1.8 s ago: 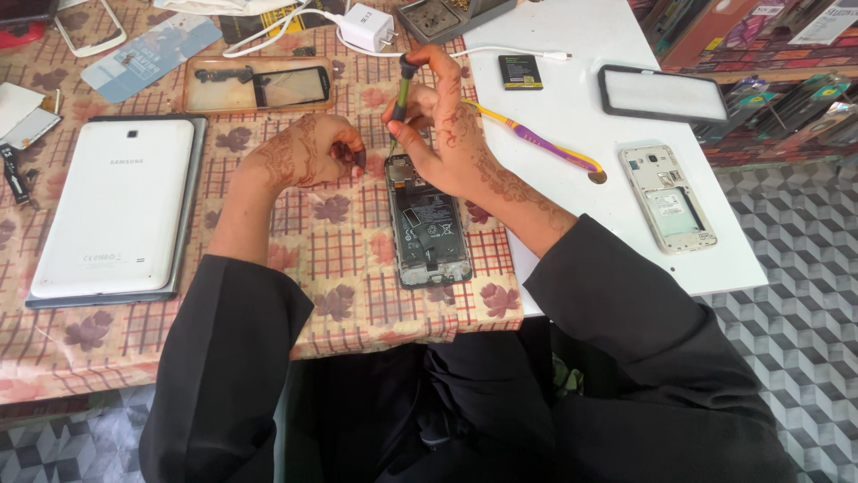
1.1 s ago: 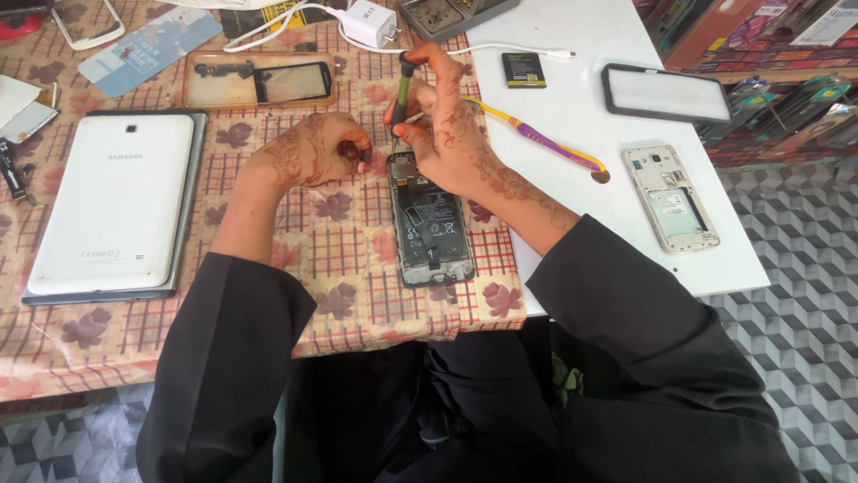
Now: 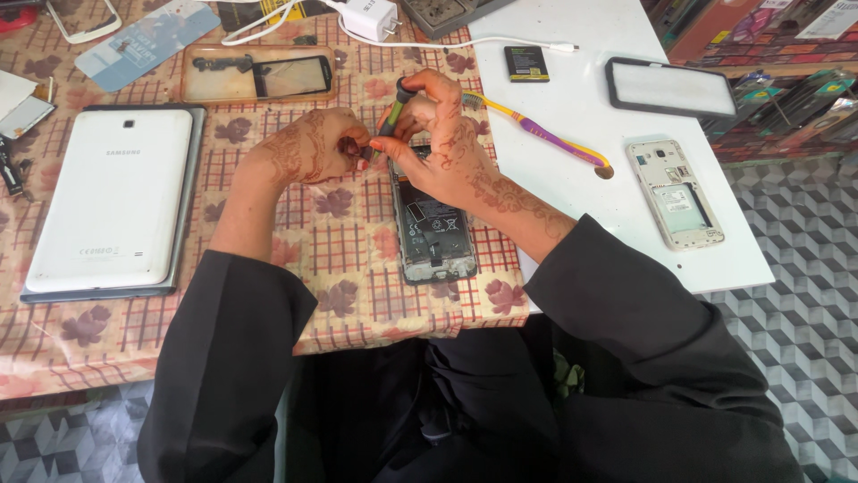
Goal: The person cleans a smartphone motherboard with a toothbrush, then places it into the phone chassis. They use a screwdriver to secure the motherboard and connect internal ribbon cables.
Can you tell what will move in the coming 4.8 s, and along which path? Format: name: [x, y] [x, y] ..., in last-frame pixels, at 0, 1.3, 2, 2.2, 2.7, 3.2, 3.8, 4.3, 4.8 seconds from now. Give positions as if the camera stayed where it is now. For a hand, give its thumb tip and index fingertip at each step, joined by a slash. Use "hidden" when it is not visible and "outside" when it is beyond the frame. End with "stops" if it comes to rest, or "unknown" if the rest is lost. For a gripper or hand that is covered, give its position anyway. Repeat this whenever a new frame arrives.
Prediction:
green and black precision screwdriver: [389, 125] [407, 110] [405, 116] [399, 125] [397, 142] [397, 150] [399, 140] stops
left hand: [351, 164]/[360, 153] [352, 163]/[361, 146] [355, 165]/[361, 145] [355, 166]/[361, 146] [353, 167]/[361, 149] [357, 166]/[362, 146] [358, 166]/[361, 147] [359, 155]/[364, 141] [369, 173]/[361, 146]
right hand: [382, 143]/[410, 82] [395, 129]/[420, 57] [393, 134]/[412, 61] [401, 140]/[411, 79] [389, 165]/[402, 97] [387, 181]/[405, 105] [389, 161]/[405, 91] [392, 167]/[415, 85] [384, 170]/[409, 90]

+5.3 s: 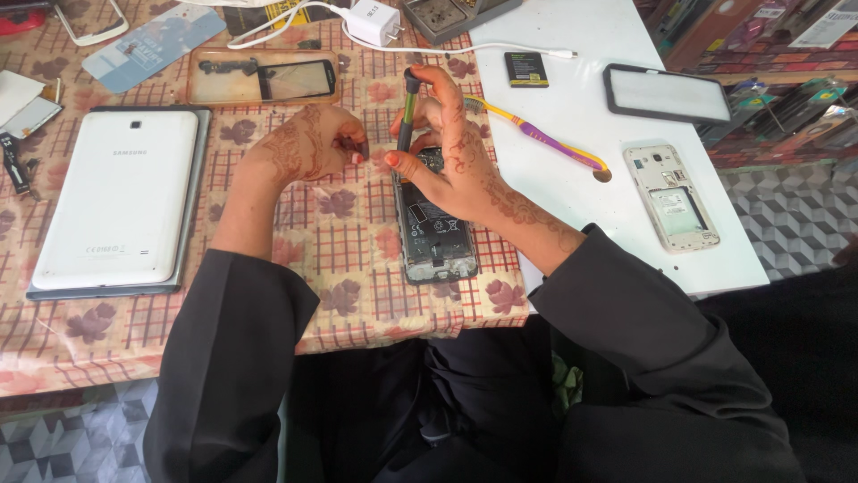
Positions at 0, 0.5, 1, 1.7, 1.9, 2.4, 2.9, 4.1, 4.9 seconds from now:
green and black precision screwdriver: [406, 126] [402, 134] [397, 146] [398, 146] [401, 138] [399, 144] [408, 133] [399, 137] [518, 111]
left hand: [351, 159]/[357, 148] [359, 169]/[367, 158] [354, 155]/[364, 146] [361, 166]/[360, 152] [361, 164]/[359, 152] [357, 165]/[360, 152] [349, 164]/[359, 152] [343, 160]/[363, 154] [408, 195]/[403, 145]
right hand: [390, 157]/[419, 68] [385, 168]/[408, 80] [389, 161]/[396, 97] [386, 172]/[405, 104] [391, 153]/[407, 99] [388, 164]/[408, 104] [401, 154]/[424, 94] [399, 148]/[425, 116] [512, 109]/[564, 71]

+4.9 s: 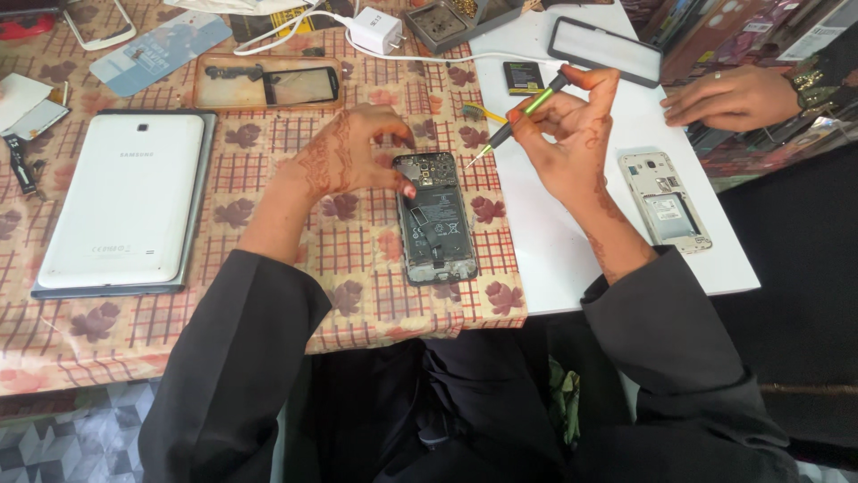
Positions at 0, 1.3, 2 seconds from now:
green and black precision screwdriver: [520, 117] [505, 125] [502, 127]
left hand: [411, 197]/[406, 147] [431, 215]/[441, 174] [432, 215]/[441, 173]
right hand: [514, 115]/[566, 79] [502, 126]/[542, 84] [498, 130]/[540, 87]

